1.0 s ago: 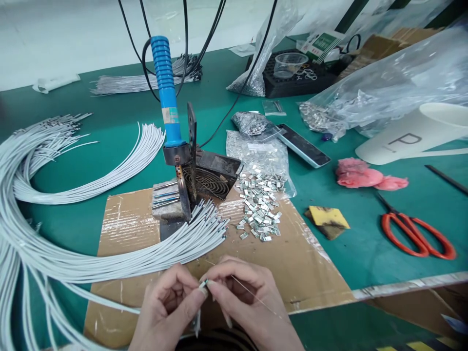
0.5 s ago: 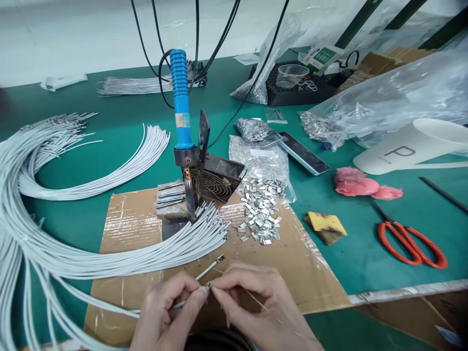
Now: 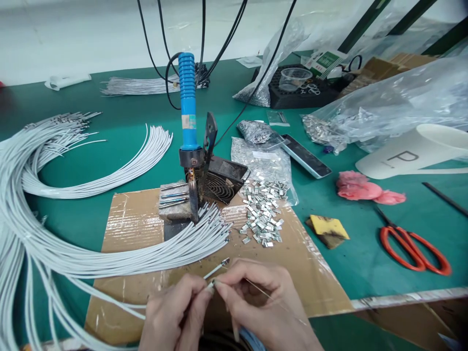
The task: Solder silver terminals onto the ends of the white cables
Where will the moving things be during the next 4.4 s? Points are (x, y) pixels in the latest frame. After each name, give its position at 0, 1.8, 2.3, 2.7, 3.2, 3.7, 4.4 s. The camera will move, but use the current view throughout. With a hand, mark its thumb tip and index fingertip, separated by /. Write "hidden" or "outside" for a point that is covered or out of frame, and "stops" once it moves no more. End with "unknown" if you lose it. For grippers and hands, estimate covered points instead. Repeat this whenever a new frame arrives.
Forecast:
red-handled scissors: (404, 241) hidden hidden hidden (233, 313) (233, 315) (307, 286)
white cable: (197, 296) hidden hidden (182, 293) (186, 303) (188, 308) (184, 312)

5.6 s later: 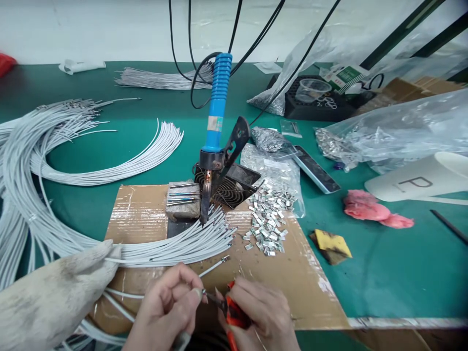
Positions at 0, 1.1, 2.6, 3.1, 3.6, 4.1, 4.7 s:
red-handled scissors: (233, 312) (234, 315) (231, 318) (230, 320) (236, 315) (239, 314) (247, 318)
thin solder wire: (262, 341) (262, 343) (270, 346) (270, 346) hidden hidden (278, 332)
left hand: (203, 280)/(198, 297) (204, 281)/(199, 298) (215, 287)/(204, 300) (218, 288)/(205, 300) (216, 283)/(205, 298) (207, 282)/(200, 296) (207, 290)/(204, 310)
right hand: (224, 292)/(239, 325) (224, 293)/(238, 321) (215, 310)/(240, 328) (211, 315)/(231, 334) (221, 298)/(247, 322) (222, 290)/(249, 320) (217, 295)/(219, 316)

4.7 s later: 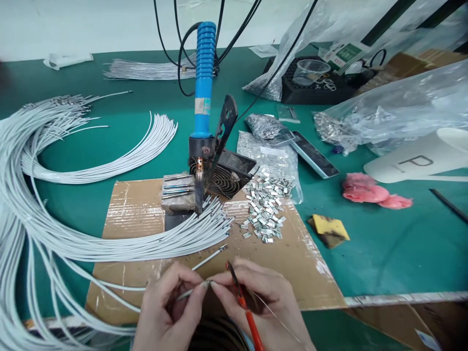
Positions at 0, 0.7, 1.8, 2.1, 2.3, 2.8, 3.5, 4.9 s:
red-handled scissors: (244, 304) (235, 300) (238, 306) (238, 310) (238, 309) (294, 293) (226, 304) hidden
white cable: (193, 291) (199, 283) (198, 296) (197, 302) (197, 299) (184, 293) (186, 292) (178, 289)
thin solder wire: (275, 316) hidden (276, 335) (273, 339) (271, 341) (266, 336) (258, 329) hidden
left hand: (204, 279)/(202, 299) (206, 265)/(202, 290) (217, 276)/(205, 301) (213, 284)/(204, 306) (213, 279)/(204, 298) (188, 275)/(188, 299) (193, 274)/(195, 296) (191, 272)/(191, 294)
right hand: (215, 284)/(218, 303) (219, 276)/(214, 284) (228, 300)/(255, 317) (228, 300)/(254, 322) (224, 297)/(247, 327) (265, 262)/(295, 305) (216, 285)/(241, 317) unknown

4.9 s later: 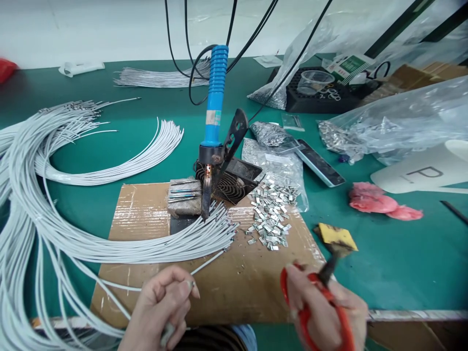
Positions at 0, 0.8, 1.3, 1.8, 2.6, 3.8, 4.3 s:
red-handled scissors: hidden (230, 311) (231, 311) (224, 313) (228, 307) (254, 303) (230, 309)
white cable: (184, 292) (192, 297) (193, 298) (200, 295) (191, 291) (192, 293) (191, 288)
thin solder wire: hidden (260, 339) (261, 337) (248, 341) (257, 332) hidden (256, 334)
left hand: (197, 276)/(196, 299) (199, 280)/(200, 301) (203, 280)/(202, 300) (207, 279)/(205, 296) (199, 274)/(199, 294) (200, 276)/(201, 294) (200, 272)/(198, 291)

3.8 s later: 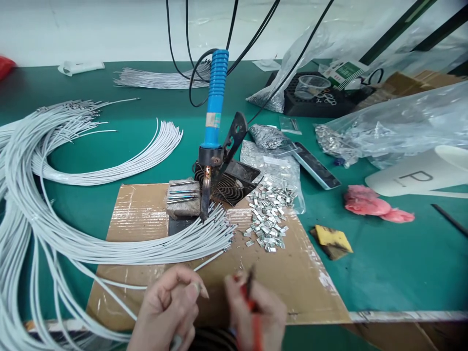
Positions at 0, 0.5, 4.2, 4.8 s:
red-handled scissors: (252, 304) (229, 310) (298, 318) (230, 312)
white cable: (192, 294) (190, 289) (193, 281) (194, 285)
left hand: (199, 277)/(200, 295) (199, 273)/(197, 292) (201, 265)/(201, 280) (204, 274)/(201, 281)
right hand: (237, 276)/(241, 311) (218, 291)/(235, 319) (270, 294)/(296, 323) (217, 298)/(242, 321)

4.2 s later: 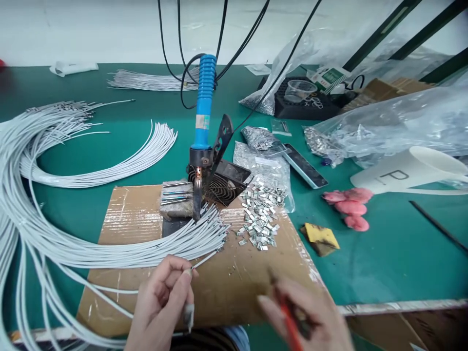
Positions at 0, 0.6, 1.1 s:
red-handled scissors: (289, 314) (223, 311) (224, 313)
left hand: (193, 264)/(194, 280) (196, 273)/(194, 281) (196, 276)/(195, 283)
right hand: (262, 292)/(287, 320) (211, 298)/(234, 319) (208, 296)/(236, 320)

